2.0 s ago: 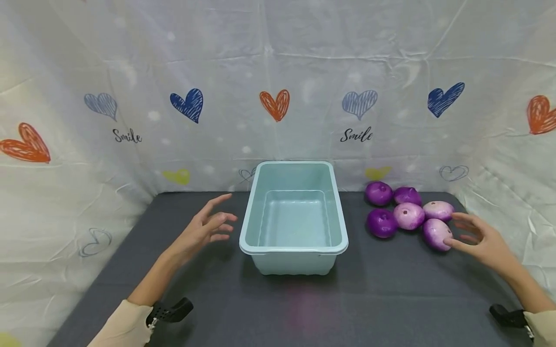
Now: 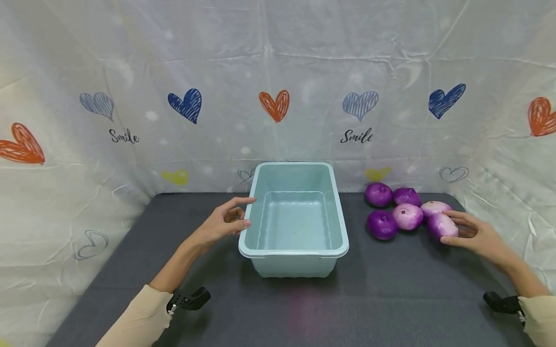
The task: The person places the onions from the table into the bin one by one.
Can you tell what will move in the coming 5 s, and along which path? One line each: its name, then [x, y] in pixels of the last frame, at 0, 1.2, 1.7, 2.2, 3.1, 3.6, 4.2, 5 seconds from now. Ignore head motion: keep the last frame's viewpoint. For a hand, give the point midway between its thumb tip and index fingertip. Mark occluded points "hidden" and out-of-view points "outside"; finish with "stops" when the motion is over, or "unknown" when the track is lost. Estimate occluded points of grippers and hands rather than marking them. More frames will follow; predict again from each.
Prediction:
purple and white onion: [442, 227] [395, 208] [381, 196] [363, 186] [329, 193] [283, 244] stops
right hand: [421, 224] [377, 205] [365, 193] [347, 183] [324, 182] [347, 184] [378, 192] [418, 203]

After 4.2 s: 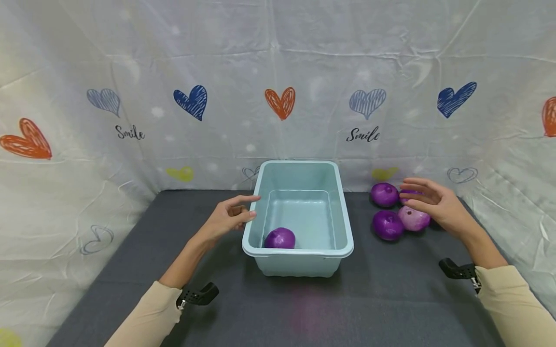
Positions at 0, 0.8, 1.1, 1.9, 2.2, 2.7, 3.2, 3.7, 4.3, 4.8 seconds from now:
purple and white onion: [447, 213] [447, 213] [447, 213] [447, 213] [444, 214] [448, 213] [451, 212] [448, 211] [441, 205] [425, 200]
right hand: [385, 192] [425, 204] [429, 207] [427, 208] [423, 210] [428, 209] [431, 209] [429, 206] [423, 201] [408, 197]

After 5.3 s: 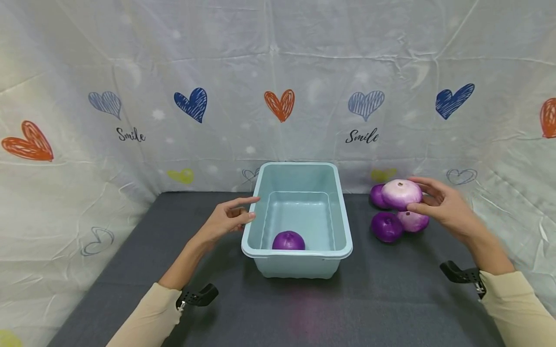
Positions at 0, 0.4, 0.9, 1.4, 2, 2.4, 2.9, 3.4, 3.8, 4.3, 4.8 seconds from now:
purple and white onion: [402, 195] [384, 190] [362, 186] [344, 186] [312, 241] stops
right hand: [387, 192] [370, 187] [348, 185] [331, 183] [331, 183] [348, 186] [373, 192] [396, 200] [408, 207] [404, 212] [398, 214]

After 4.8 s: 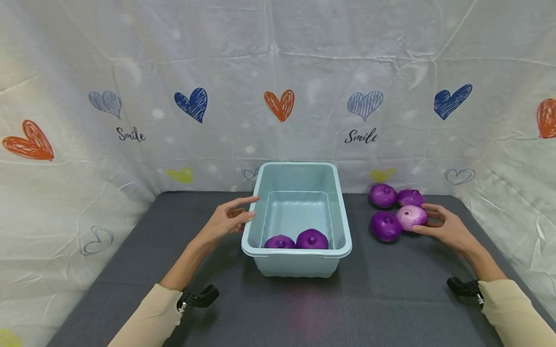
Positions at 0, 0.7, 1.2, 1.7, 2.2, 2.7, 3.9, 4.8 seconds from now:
purple and white onion: [412, 218] [409, 218] [403, 214] [403, 214] [402, 215] [407, 215] [411, 204] [391, 193]
right hand: [397, 214] [393, 215] [395, 213] [388, 211] [382, 211] [389, 211] [395, 203] [376, 191]

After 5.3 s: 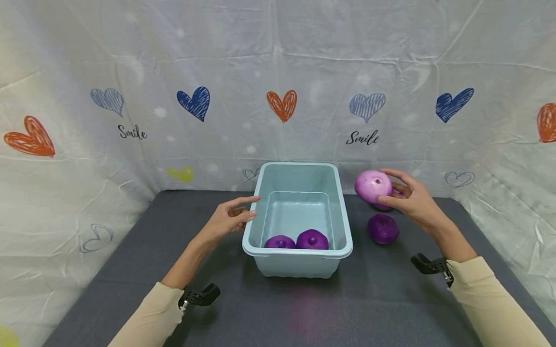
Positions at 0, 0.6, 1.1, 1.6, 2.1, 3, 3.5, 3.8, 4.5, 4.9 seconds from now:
purple and white onion: [374, 187] [346, 181] [331, 184] [316, 223] stops
purple and white onion: [382, 229] [382, 229] [382, 229] [382, 229] [382, 229] [382, 229] [384, 229] [386, 226] [392, 218] [391, 213]
right hand: [359, 185] [332, 179] [322, 179] [339, 183] [365, 197] [365, 221] [365, 225] [368, 222] [375, 213] [375, 209]

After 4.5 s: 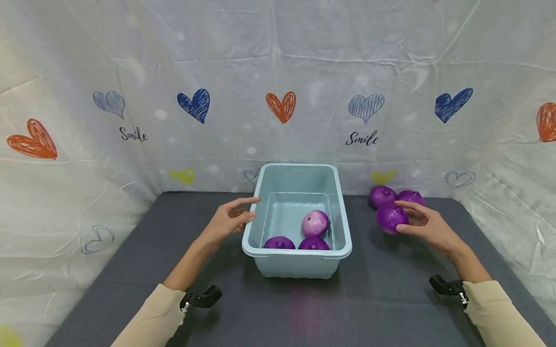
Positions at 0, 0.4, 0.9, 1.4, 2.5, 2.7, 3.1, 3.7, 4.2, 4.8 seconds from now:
purple and white onion: [392, 218] [391, 213] [383, 203] [374, 196] [348, 185] [343, 185] [331, 186] [284, 231] stops
right hand: [375, 214] [375, 209] [366, 199] [357, 192] [333, 182] [328, 182] [317, 182] [322, 181] [345, 186] [387, 194]

